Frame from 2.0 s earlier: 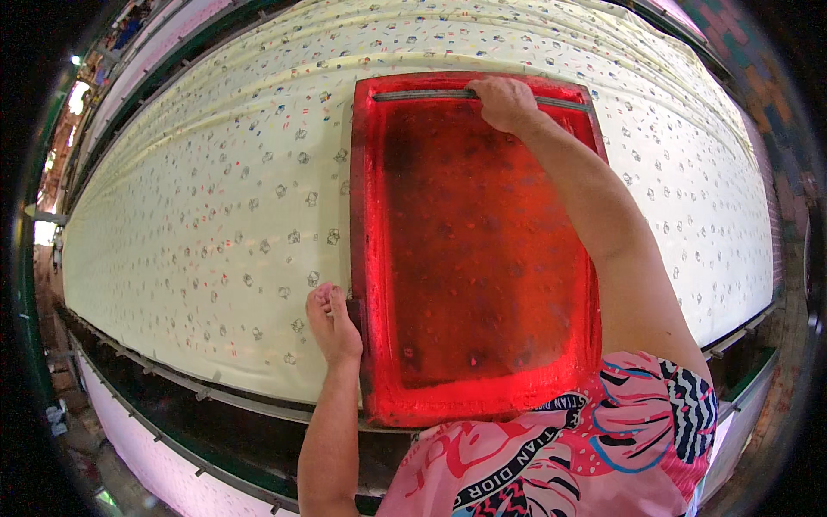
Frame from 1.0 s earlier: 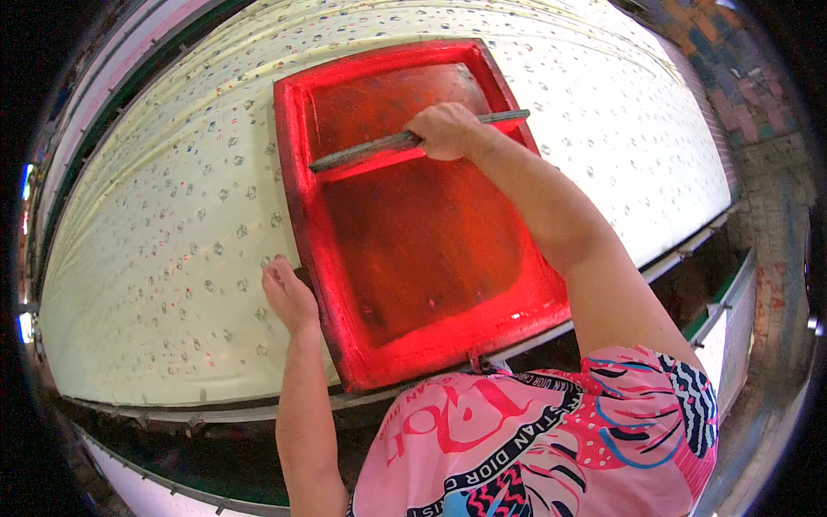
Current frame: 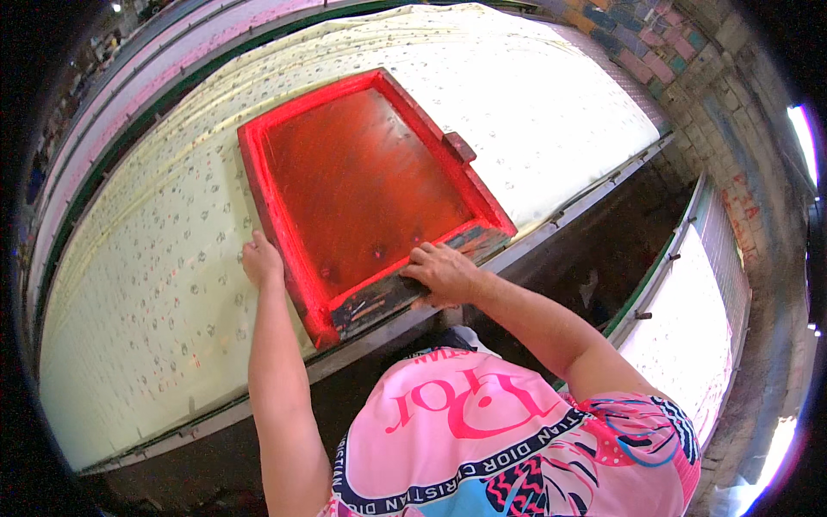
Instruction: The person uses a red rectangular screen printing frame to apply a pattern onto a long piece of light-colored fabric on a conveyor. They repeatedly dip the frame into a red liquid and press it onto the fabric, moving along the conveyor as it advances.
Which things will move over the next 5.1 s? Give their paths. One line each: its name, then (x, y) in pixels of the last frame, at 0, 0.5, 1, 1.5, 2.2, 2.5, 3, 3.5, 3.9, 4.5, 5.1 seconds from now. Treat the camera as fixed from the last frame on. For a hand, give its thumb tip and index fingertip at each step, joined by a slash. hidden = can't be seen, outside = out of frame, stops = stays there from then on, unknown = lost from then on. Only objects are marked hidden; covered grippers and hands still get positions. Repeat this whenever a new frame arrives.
red screen printing frame: (359, 200) (355, 201) (349, 199) (368, 177) (430, 133) (495, 115) (546, 106) (555, 105) (536, 123) (551, 118) (550, 114)
dark wooden squeegee: (420, 280) (431, 270) (433, 259) (427, 268) (503, 198) (561, 167) (602, 157) (610, 154) (605, 159) (604, 156) (589, 148)
left hand: (255, 229)/(255, 245) (242, 247)/(242, 261) (243, 254)/(239, 264) (243, 257)/(246, 275) (278, 188)/(301, 200) (368, 137)/(386, 153) (469, 122)/(483, 139) (497, 120)/(506, 136) (495, 124)/(497, 140) (502, 120)/(500, 141) (504, 119)/(501, 134)
right hand: (420, 300)/(407, 272) (473, 257)/(464, 240) (490, 191)/(483, 173) (453, 162)/(449, 154) (502, 107)/(497, 103) (550, 101)/(545, 97) (588, 106)/(583, 105) (597, 109)/(591, 107) (615, 157)/(604, 139) (608, 165)/(596, 158) (591, 156)/(578, 145)

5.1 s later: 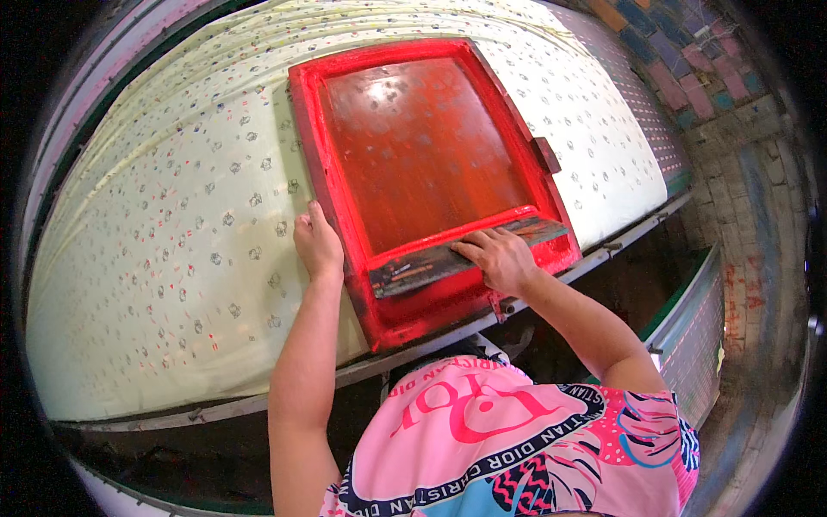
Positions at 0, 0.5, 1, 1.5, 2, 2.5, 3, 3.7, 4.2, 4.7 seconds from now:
red screen printing frame: (424, 174) (421, 171) (418, 162) (415, 167) (421, 173) (429, 180) (425, 173) (405, 172) (442, 166) (490, 151)
dark wooden squeegee: (470, 255) (416, 116) (391, 60) (399, 57) (430, 129) (476, 249) (489, 285) (501, 277) (497, 281) (555, 251)
left hand: (309, 201)/(318, 216) (300, 217)/(311, 234) (294, 226)/(300, 238) (293, 232)/(299, 241) (290, 219)/(299, 230) (298, 204)/(301, 219) (293, 210)/(290, 222) (281, 229)/(274, 241) (276, 230)/(279, 251) (303, 191)/(325, 214)
right hand: (477, 263)/(455, 242) (425, 122)/(405, 113) (393, 63)/(381, 58) (403, 60)/(391, 56) (433, 133)/(427, 131) (478, 250)/(468, 244) (484, 317)/(477, 283) (547, 194)/(543, 171) (542, 176)/(533, 161) (581, 146)/(573, 133)

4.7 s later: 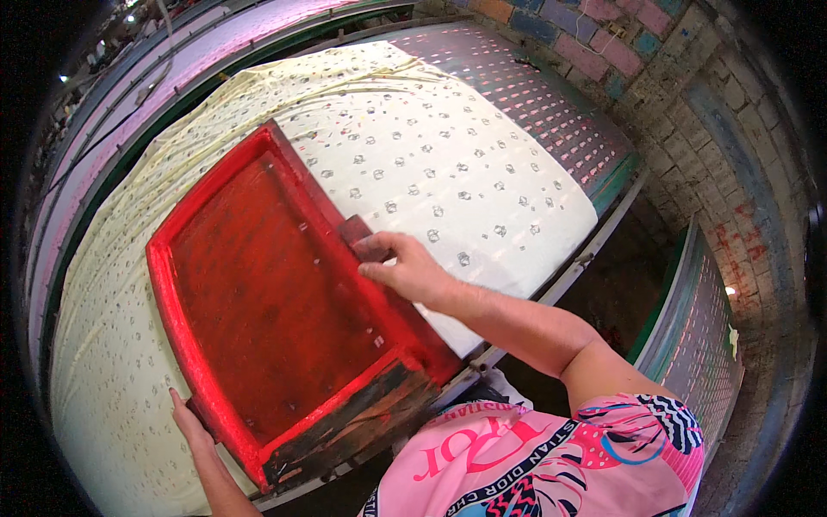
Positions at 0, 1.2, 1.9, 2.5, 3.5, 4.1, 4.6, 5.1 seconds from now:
red screen printing frame: (282, 310) (506, 166) (476, 185) (489, 181) (484, 180) (475, 177) (479, 181) (489, 185)
dark wooden squeegee: (351, 424) (583, 237) (573, 237) (559, 237) (478, 156) (416, 96) (431, 99) (506, 170)
left hand: (170, 386)/(196, 394) (385, 231)/(411, 246) (394, 229)/(415, 244) (404, 220)/(417, 242) (404, 227)/(416, 244) (400, 241)/(415, 254) (400, 238)/(413, 253) (399, 225)/(410, 241)
right hand: (364, 269)/(361, 247) (567, 147)/(562, 145) (574, 188)/(568, 166) (569, 244)/(553, 238) (478, 160)/(466, 157) (420, 95)/(408, 94) (434, 100)/(426, 100) (509, 171)/(503, 172)

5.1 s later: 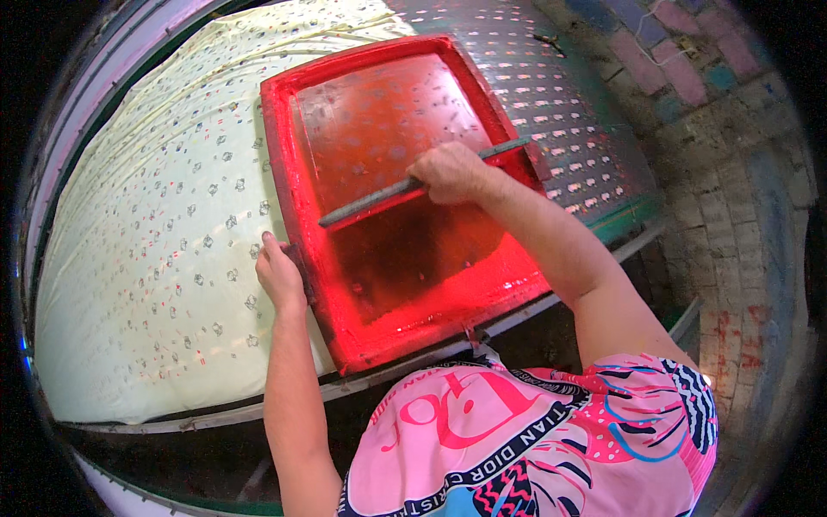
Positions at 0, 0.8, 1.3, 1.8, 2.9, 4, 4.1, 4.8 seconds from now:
red screen printing frame: (403, 194) (408, 191) (388, 191) (422, 179) (593, 88) (644, 136) (649, 137) (659, 120)
dark wooden squeegee: (426, 181) (468, 310) (488, 303) (484, 299) (709, 189) (674, 220) (678, 212) (705, 180)
left hand: (264, 234)/(286, 247) (264, 221)/(272, 233) (249, 236)/(250, 262) (252, 240)/(259, 261) (302, 81)/(365, 108) (555, 125)/(553, 135) (561, 125)/(561, 138) (620, 143)/(610, 150)
right hand: (430, 183)/(423, 182) (459, 339)/(452, 305) (539, 227)/(543, 200) (539, 189)/(525, 169) (691, 87)/(665, 57) (708, 157)/(697, 143) (707, 158)/(695, 141) (692, 127)/(676, 115)

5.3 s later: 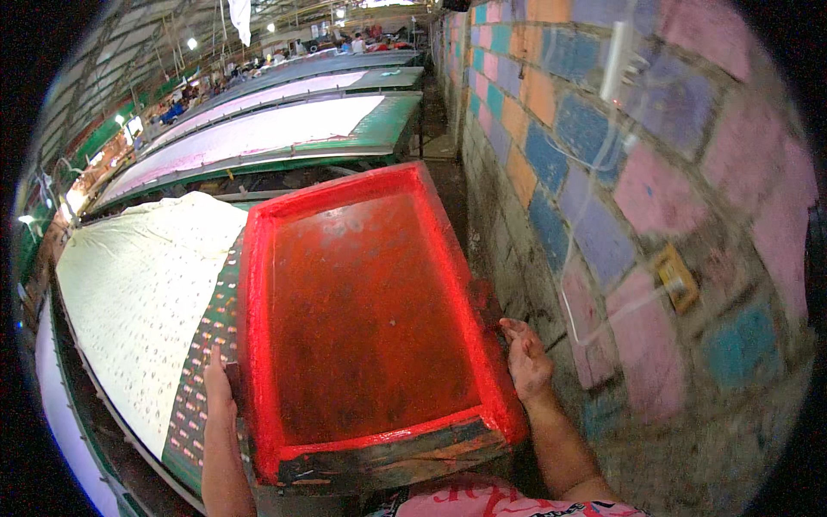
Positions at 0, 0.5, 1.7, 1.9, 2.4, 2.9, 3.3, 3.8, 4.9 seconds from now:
red screen printing frame: (368, 323) (368, 206) (404, 102) (412, 95) (408, 84) (396, 81) (383, 84) (391, 87) (369, 101)
dark wooden squeegee: (390, 459) (394, 277) (421, 122) (426, 113) (426, 97) (419, 87) (412, 88) (416, 80) (378, 92)
left hand: (211, 342)/(235, 359) (242, 249)/(262, 263) (325, 120)/(334, 129) (342, 108)/(349, 115) (353, 98)/(361, 105) (358, 98)/(366, 102) (364, 101)/(371, 106) (414, 93)/(418, 98) (415, 101)/(412, 104)
right hand: (526, 343)/(511, 320) (488, 201)/(470, 197) (451, 92)/(443, 95) (455, 87)/(447, 89) (440, 70)/(433, 72) (421, 67)/(415, 71) (405, 71)/(398, 76) (388, 77)/(383, 82) (343, 99)/(343, 103)

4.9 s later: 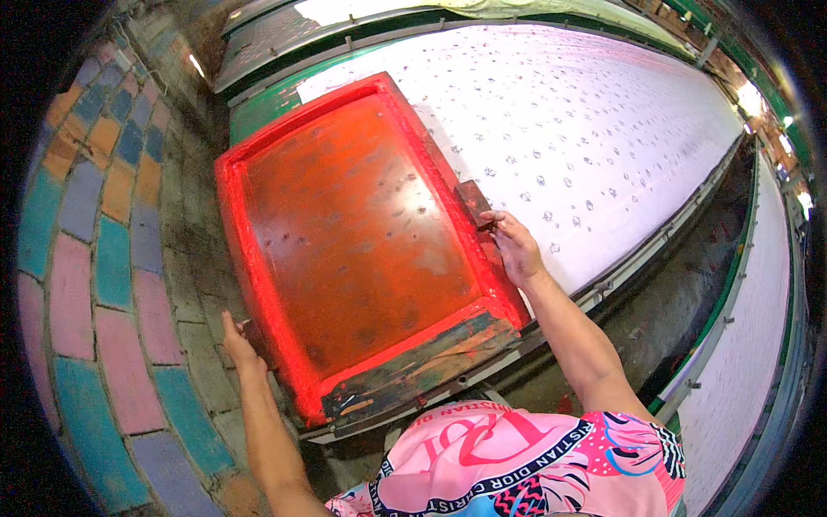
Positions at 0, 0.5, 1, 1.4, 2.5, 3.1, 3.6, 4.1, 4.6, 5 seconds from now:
red screen printing frame: (359, 243) (392, 233) (391, 248) (389, 241) (388, 251) (382, 241) (377, 238) (375, 234) (374, 237) (380, 250)
dark wooden squeegee: (424, 370) (454, 358) (453, 358) (450, 352) (457, 341) (380, 190) (349, 138) (345, 131) (346, 127) (369, 175)
left hand: (221, 311)/(244, 323) (247, 296)/(270, 307) (275, 299)/(281, 303) (293, 301)/(276, 278) (299, 299)/(284, 284) (280, 306)/(267, 304) (277, 312)/(262, 306) (263, 322)/(262, 314) (265, 323)/(267, 318) (267, 313)/(269, 308)
right hand: (500, 223)/(483, 216) (535, 215)/(514, 208) (503, 269)/(503, 233) (478, 360)/(454, 344) (469, 345)/(441, 330) (388, 190)/(370, 186) (353, 139)/(343, 136) (354, 129)/(338, 127) (355, 129)/(347, 126) (376, 178)/(369, 175)

